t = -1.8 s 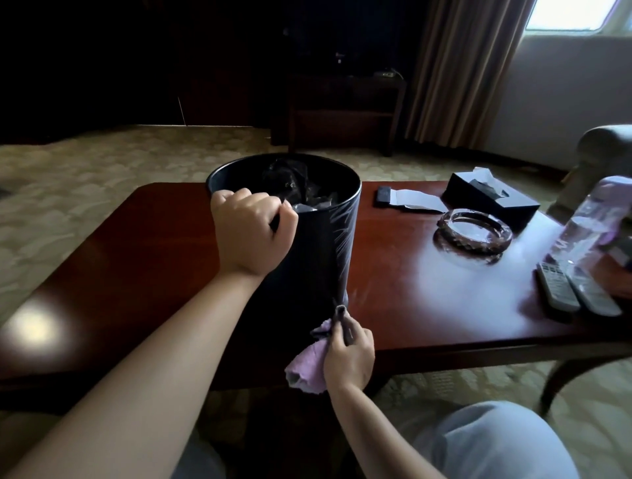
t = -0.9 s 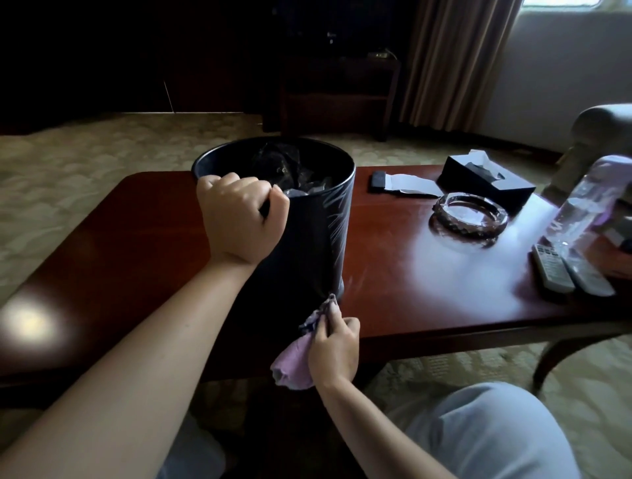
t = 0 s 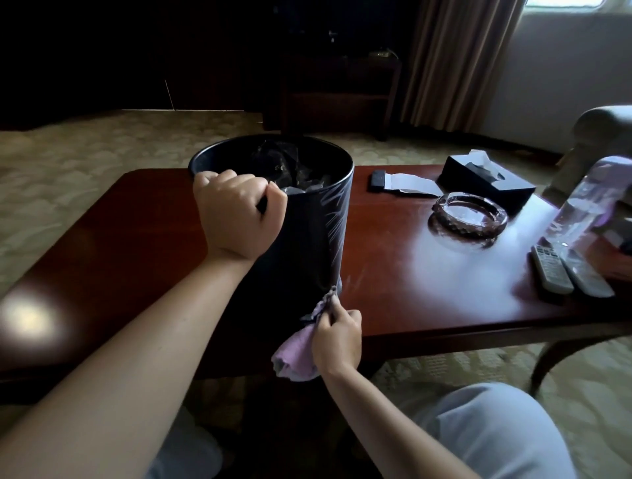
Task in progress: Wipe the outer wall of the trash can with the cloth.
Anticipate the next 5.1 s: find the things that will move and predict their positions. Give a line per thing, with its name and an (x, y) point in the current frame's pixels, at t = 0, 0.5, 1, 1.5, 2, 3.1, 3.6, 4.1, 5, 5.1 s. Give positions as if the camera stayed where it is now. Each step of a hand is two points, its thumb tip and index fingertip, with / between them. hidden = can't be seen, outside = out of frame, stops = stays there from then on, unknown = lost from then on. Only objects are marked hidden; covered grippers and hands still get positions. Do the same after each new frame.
purple and grey cloth: (298, 352) (294, 367) (308, 357) (300, 360) (281, 353) (270, 324) (280, 291) (284, 280) (295, 279) (296, 277)
right hand: (327, 307)/(330, 288) (322, 318)/(323, 302) (329, 306)/(325, 306) (324, 310)/(322, 306) (318, 310)/(321, 301) (303, 278)/(317, 249) (305, 241)/(326, 206) (307, 238)/(324, 195) (314, 231)/(321, 188) (317, 230)/(324, 189)

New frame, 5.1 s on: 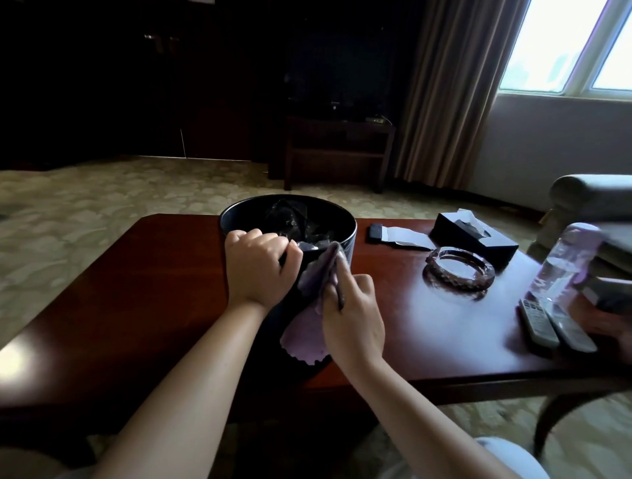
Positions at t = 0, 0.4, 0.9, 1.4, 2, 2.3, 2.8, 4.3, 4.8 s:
purple and grey cloth: (307, 323) (304, 322) (300, 315) (303, 315) (309, 322) (314, 317) stops
right hand: (327, 281)/(334, 246) (325, 282)/(334, 245) (327, 261)/(341, 242) (324, 278)/(336, 248) (331, 289)/(339, 248) (335, 281)/(338, 246) (333, 277)/(334, 245) (332, 286)/(328, 247) (330, 290)/(330, 252)

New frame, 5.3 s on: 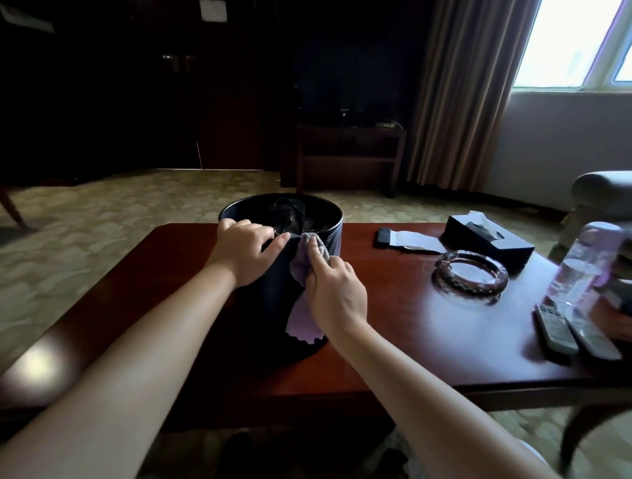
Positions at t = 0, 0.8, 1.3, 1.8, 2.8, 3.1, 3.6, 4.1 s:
purple and grey cloth: (303, 304) (306, 312) (304, 346) (302, 385) (283, 382) (279, 407) (302, 381) (309, 382)
left hand: (285, 230)/(262, 250) (285, 226)/(293, 245) (282, 233)/(280, 252) (276, 236)/(272, 254) (285, 236)/(276, 257) (288, 237)/(283, 256) (290, 237)/(285, 255) (290, 243)/(287, 253)
right hand: (312, 266)/(311, 231) (316, 294)/(314, 264) (331, 412)/(311, 341) (312, 418)/(307, 381) (302, 356)/(320, 350) (291, 371)/(310, 351) (316, 348)/(329, 337) (327, 352)/(331, 330)

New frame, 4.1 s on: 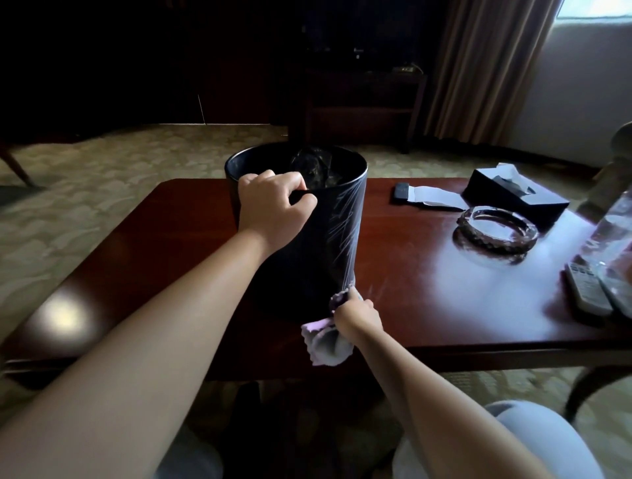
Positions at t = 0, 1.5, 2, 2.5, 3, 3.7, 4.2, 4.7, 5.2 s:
purple and grey cloth: (325, 338) (284, 343) (286, 299) (294, 257) (296, 263) (297, 255) (301, 262) (297, 327) (303, 277)
left hand: (308, 191)/(303, 203) (305, 182)/(295, 207) (303, 179)/(292, 206) (306, 180)/(294, 203) stops
right hand: (344, 309)/(348, 287) (308, 308)/(333, 287) (309, 266)/(339, 231) (319, 215)/(352, 187) (323, 222)/(353, 193) (327, 209)/(355, 179) (326, 214)/(350, 176) (315, 293)/(338, 268) (331, 241)/(356, 211)

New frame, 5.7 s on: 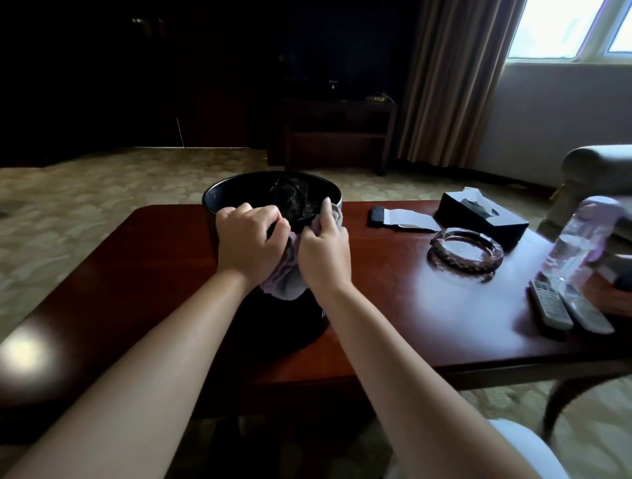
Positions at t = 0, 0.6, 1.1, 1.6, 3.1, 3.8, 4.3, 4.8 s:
purple and grey cloth: (287, 273) (284, 367) (286, 370) (279, 386) (320, 379) (331, 392) (334, 392) (320, 380)
left hand: (282, 216)/(274, 234) (284, 216)/(273, 237) (286, 215)/(275, 235) (280, 211)/(272, 239) (316, 227)/(300, 230) (307, 220)/(296, 236) stops
right hand: (307, 224)/(327, 191) (308, 336)/(323, 312) (308, 340)/(320, 319) (304, 345)/(323, 321) (331, 340)/(336, 313) (330, 346)/(335, 316) (335, 350)/(334, 321) (332, 333)/(338, 309)

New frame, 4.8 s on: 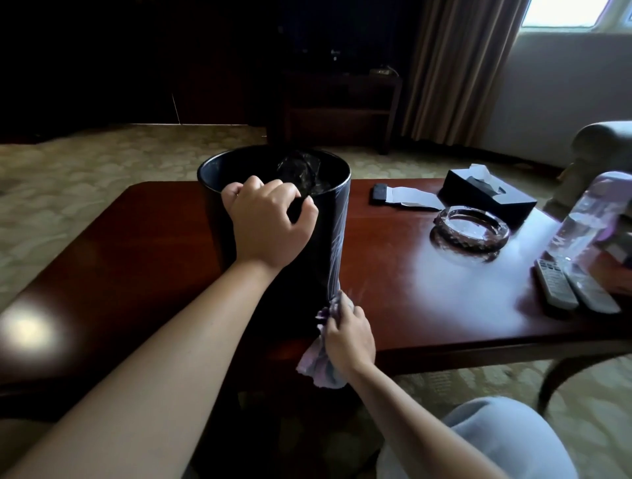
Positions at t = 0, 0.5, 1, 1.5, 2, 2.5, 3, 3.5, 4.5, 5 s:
purple and grey cloth: (319, 358) (313, 361) (323, 356) (329, 347) (329, 343) (334, 348) (312, 247) (301, 275) (303, 351) (318, 354)
right hand: (332, 311)/(338, 288) (325, 313)/(327, 303) (335, 309)/(331, 293) (341, 306)/(333, 290) (343, 299)/(338, 294) (349, 300)/(347, 297) (328, 194)/(334, 178) (329, 222)/(337, 206) (325, 307)/(322, 304) (331, 317)/(325, 307)

